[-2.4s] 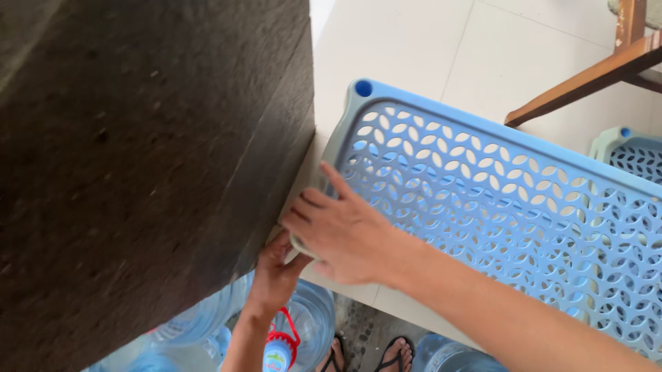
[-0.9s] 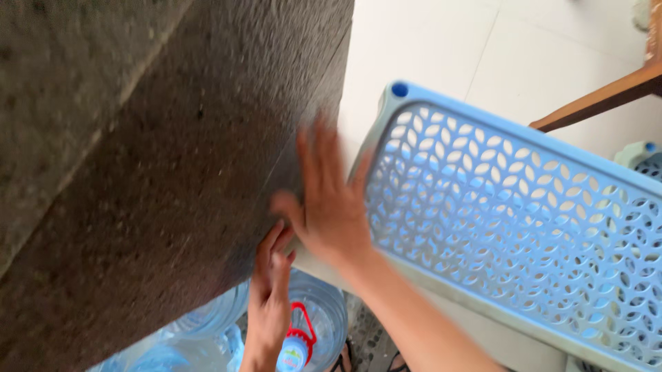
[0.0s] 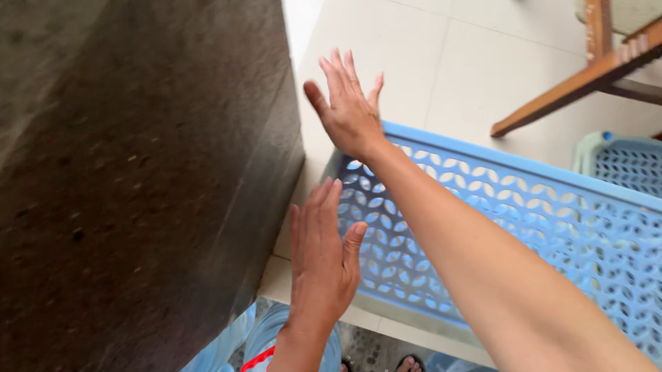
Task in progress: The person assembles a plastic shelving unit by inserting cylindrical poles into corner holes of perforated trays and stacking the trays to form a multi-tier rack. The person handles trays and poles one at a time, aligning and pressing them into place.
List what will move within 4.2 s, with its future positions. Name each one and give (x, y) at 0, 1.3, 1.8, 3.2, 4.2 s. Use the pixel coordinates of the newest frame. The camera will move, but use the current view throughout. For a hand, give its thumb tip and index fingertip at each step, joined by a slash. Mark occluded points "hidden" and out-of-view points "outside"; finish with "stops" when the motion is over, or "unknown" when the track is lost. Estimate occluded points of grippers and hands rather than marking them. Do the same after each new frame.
left hand: (361, 222)/(336, 182) outside outside outside outside
right hand: (310, 83)/(326, 49) outside outside outside outside

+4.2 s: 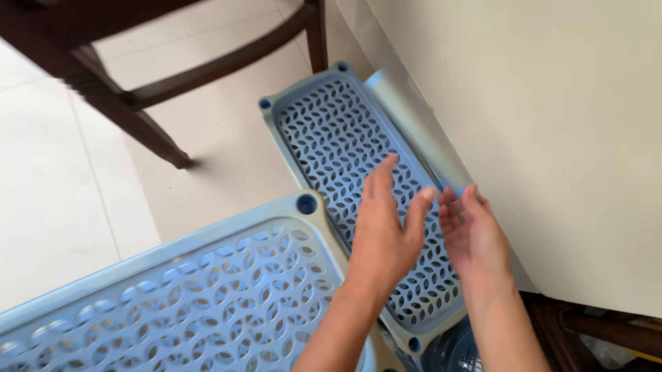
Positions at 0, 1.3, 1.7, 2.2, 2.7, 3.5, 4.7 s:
blue plastic pole: (417, 132) outside outside outside outside hidden hidden
right hand: (472, 192)/(463, 194) outside outside outside outside (459, 217)/(461, 216) (415, 166)/(421, 168)

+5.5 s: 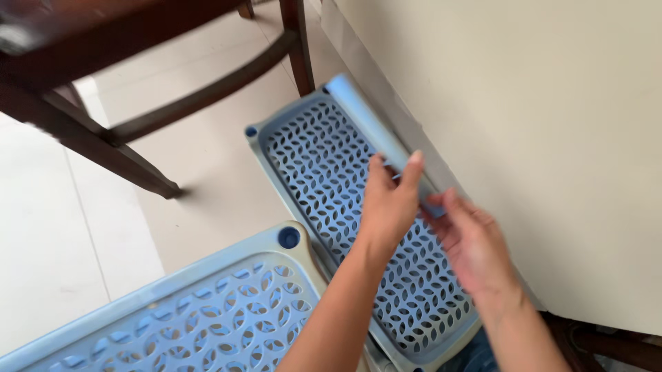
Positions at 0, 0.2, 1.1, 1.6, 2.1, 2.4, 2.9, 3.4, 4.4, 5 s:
blue plastic pole: (383, 139) (348, 118) (282, 213) (286, 224) (249, 221) stops
blue plastic pole: hidden (408, 168) (408, 168) (408, 168) (408, 168) (408, 168) (394, 155) (395, 154) (398, 156) (453, 241)
left hand: (415, 159)/(397, 156) (388, 185)/(381, 166) (292, 288)/(262, 239) (284, 293)/(254, 246) (430, 214)/(414, 187) (418, 192)/(405, 170) (413, 187)/(400, 172) (415, 195)/(405, 189) (404, 203)/(400, 197) (449, 275)/(429, 241)
right hand: (451, 194)/(432, 201) (388, 227)/(396, 207) (256, 273)/(265, 242) (269, 265)/(281, 245) (447, 208)/(442, 196) (437, 195)/(431, 184) (422, 179)/(421, 182) (415, 181)/(418, 167) (415, 184)/(418, 181) (434, 271)/(442, 250)

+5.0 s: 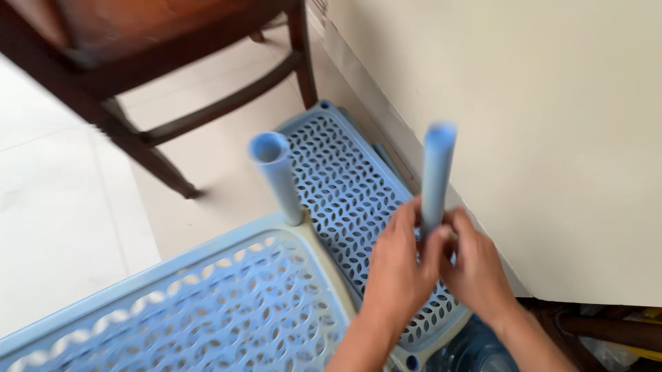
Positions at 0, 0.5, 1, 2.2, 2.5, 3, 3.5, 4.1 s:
blue plastic pole: (435, 181) outside outside outside hidden hidden hidden hidden
blue plastic pole: (387, 161) (387, 161) (387, 161) (387, 161) (387, 161) (387, 161) (387, 161) (407, 128)
left hand: (440, 232)/(424, 206) outside outside outside outside (428, 219)/(421, 209) (422, 195)/(417, 179) (420, 191)/(411, 180)
right hand: (431, 243)/(437, 224) outside outside outside outside (426, 209)/(427, 206) (421, 165)/(419, 178) (422, 152)/(417, 157)

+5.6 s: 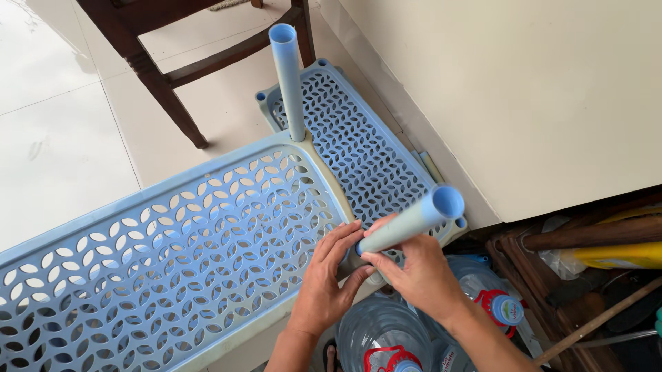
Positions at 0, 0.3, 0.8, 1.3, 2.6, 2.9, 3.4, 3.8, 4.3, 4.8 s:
blue perforated plastic tray: (362, 155) (362, 155) (362, 155) (362, 155) (404, 159) (467, 126) (407, 66) (210, 173) (114, 226) (131, 223)
blue plastic pole: (409, 222) (389, 237) (386, 242) (370, 246) (370, 246) (370, 246) (370, 246) hidden hidden hidden
left hand: (372, 272)/(363, 232) (366, 269)/(362, 231) (368, 264)/(365, 229) (360, 186)/(366, 163) (357, 169)/(347, 188) (382, 150)/(376, 169) (275, 138)/(310, 131) (122, 306)/(141, 267) (66, 361)/(77, 324) (83, 355)/(94, 324)
right hand: (364, 256)/(368, 238) (362, 263)/(368, 232) (359, 251)/(368, 233) (424, 198)/(428, 192) (472, 156)/(478, 153) (563, 174)/(562, 168) (552, 91)/(540, 84) (334, 13)/(326, 2) (142, 53)/(145, 47) (178, 68)/(177, 60)

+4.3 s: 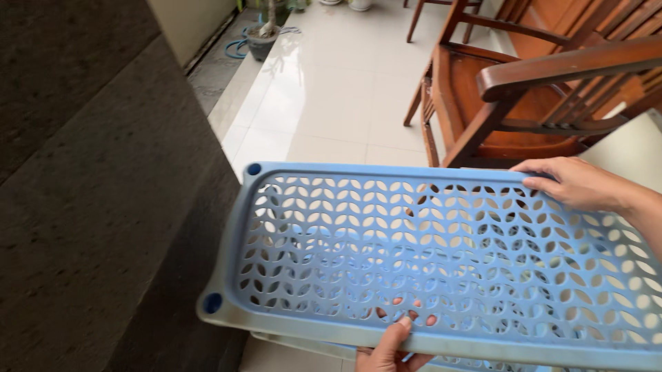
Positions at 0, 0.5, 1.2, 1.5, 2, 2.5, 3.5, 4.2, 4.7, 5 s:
blue perforated plastic tray: (440, 258) (438, 261) (440, 265) (430, 269) (406, 276) (402, 273) (448, 268) (474, 285) (465, 282) (447, 290)
left hand: (405, 321)/(396, 302) (406, 324)/(398, 308) (406, 325)/(398, 307) (458, 348)/(461, 356) (578, 196)/(539, 178) (572, 208)/(545, 198) outside outside outside (599, 303)/(597, 270)
right hand: (521, 182)/(512, 176) (519, 192)/(510, 185) (523, 198)/(515, 188) (592, 183)/(582, 173) (628, 258)/(613, 238) (611, 240)/(598, 225) outside outside outside outside

